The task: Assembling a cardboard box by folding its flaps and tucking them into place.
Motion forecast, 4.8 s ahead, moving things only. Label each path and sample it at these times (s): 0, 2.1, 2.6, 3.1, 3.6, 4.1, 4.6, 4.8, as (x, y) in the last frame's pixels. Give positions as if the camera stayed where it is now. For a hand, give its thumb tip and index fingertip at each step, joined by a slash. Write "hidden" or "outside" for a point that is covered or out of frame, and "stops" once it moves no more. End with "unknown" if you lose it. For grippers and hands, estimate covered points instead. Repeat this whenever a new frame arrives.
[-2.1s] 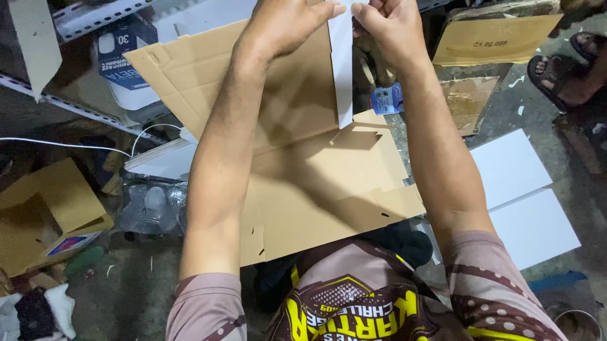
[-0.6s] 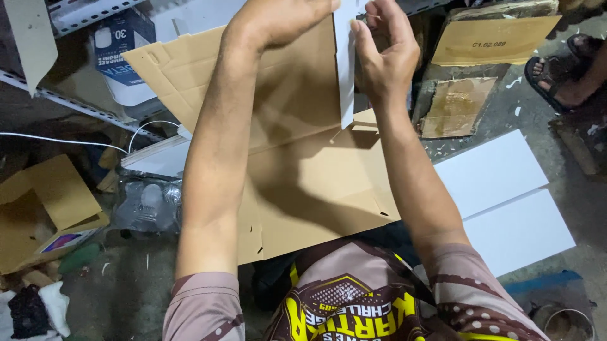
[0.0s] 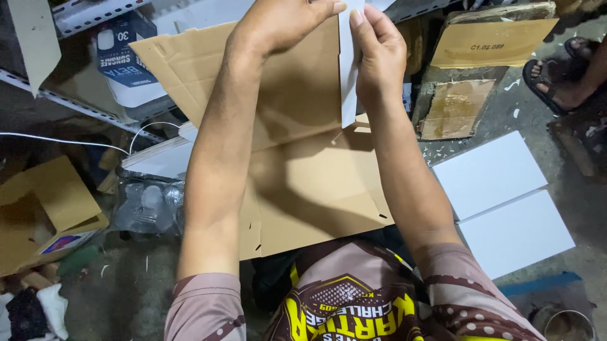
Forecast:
brown and white cardboard box blank: (291, 139) (298, 139) (302, 138) (292, 143) (286, 144) (277, 148) stops
right hand: (355, 15)/(351, 6) (378, 5)/(378, 19) (383, 0)/(379, 10) (362, 18)/(369, 23) (359, 21)/(369, 29) (221, 39)/(224, 8) (216, 51)/(226, 41) (217, 53)/(217, 36)

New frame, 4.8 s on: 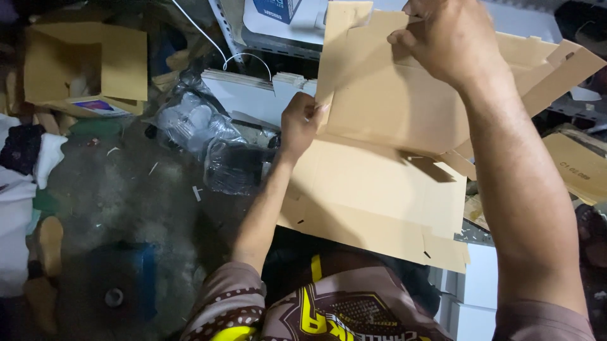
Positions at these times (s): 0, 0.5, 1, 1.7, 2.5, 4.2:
left hand: (324, 105)/(315, 110) (312, 98)/(316, 110) (335, 109)/(344, 100) (354, 104)/(343, 101) (351, 60)/(327, 75) (336, 124)/(333, 126)
right hand: (402, 37)/(415, 23) (400, 44)/(419, 22) (399, 46)/(414, 26) (375, 66)/(400, 59) (382, 38)/(389, 32) (385, 34)/(372, 42)

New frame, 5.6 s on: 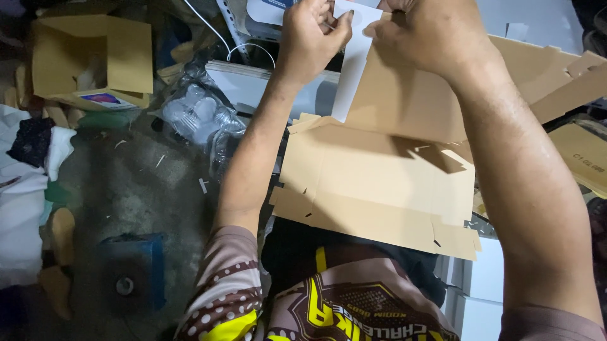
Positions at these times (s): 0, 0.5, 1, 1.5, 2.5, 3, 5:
left hand: (352, 15)/(341, 20) (348, 30)/(362, 21) (320, 32)/(329, 16) (359, 33)/(363, 15) (359, 32)/(336, 56) (376, 49)/(359, 2) (348, 56)/(355, 44)
right hand: (385, 26)/(405, 24) (383, 28)/(400, 28) (378, 23)/(399, 23) (382, 27)/(395, 34) (364, 17)/(353, 26) (428, 25)/(427, 30) unknown

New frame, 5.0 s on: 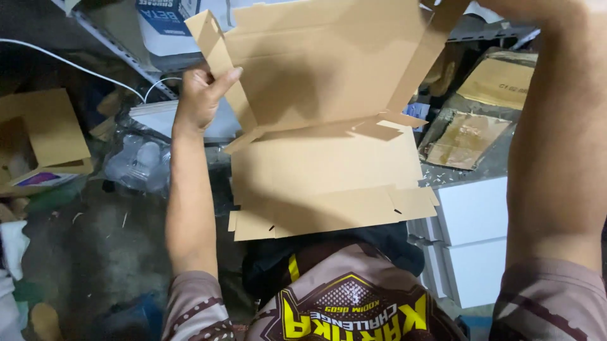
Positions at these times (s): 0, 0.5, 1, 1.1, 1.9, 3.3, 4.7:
brown and white cardboard box blank: (322, 125) (326, 125) (321, 129) (319, 129) (311, 130) (314, 131) (328, 131)
left hand: (239, 70)/(242, 57) (240, 67)/(245, 57) (238, 68)/(245, 58) (239, 68)/(247, 60) (235, 69)/(248, 70) (248, 79)/(243, 87) (243, 75)/(238, 78)

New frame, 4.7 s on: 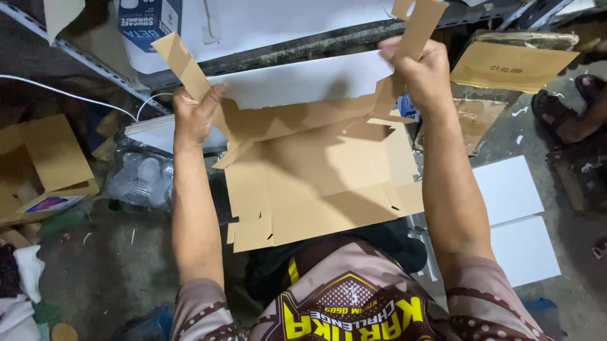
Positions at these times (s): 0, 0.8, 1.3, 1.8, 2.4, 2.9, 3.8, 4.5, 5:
brown and white cardboard box blank: (313, 133) (309, 130) (304, 136) (299, 136) (294, 139) (297, 136) (302, 134) stops
left hand: (223, 86)/(218, 89) (219, 84)/(208, 92) (211, 81)/(226, 73) (218, 73)/(213, 63) (209, 73)/(208, 62) (214, 77)/(214, 80) (171, 86)/(154, 50) (235, 77)/(241, 82) (249, 70)/(257, 72)
right hand: (385, 48)/(383, 49) (398, 51)/(402, 21) (313, 109)/(302, 85) (312, 38)/(303, 30) (298, 38)/(304, 46) (297, 39)/(296, 53) (295, 59)/(326, 49) (302, 56)/(306, 62) (324, 56)/(335, 61)

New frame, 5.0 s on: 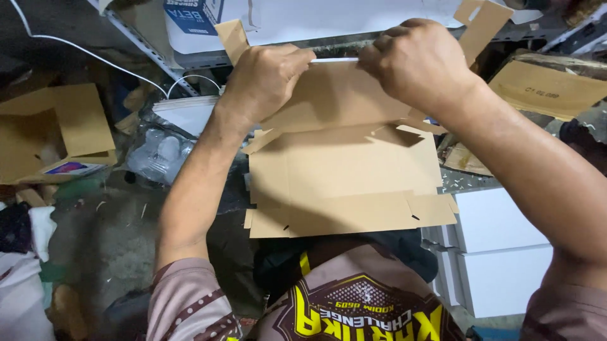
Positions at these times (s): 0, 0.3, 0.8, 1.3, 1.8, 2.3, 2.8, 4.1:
left hand: (296, 63)/(304, 66) (290, 59)/(294, 66) (292, 66)/(296, 67) (304, 75)/(307, 65) (398, 61)/(377, 66) (359, 65)/(334, 66) (304, 64)/(280, 68) (326, 59)/(366, 36)
right hand: (371, 57)/(381, 64) (401, 52)/(411, 56) (433, 67)/(438, 44) (429, 65)/(436, 60) (430, 59)/(433, 56) (429, 57)/(429, 58) (433, 49)/(434, 55) (457, 51)/(448, 32)

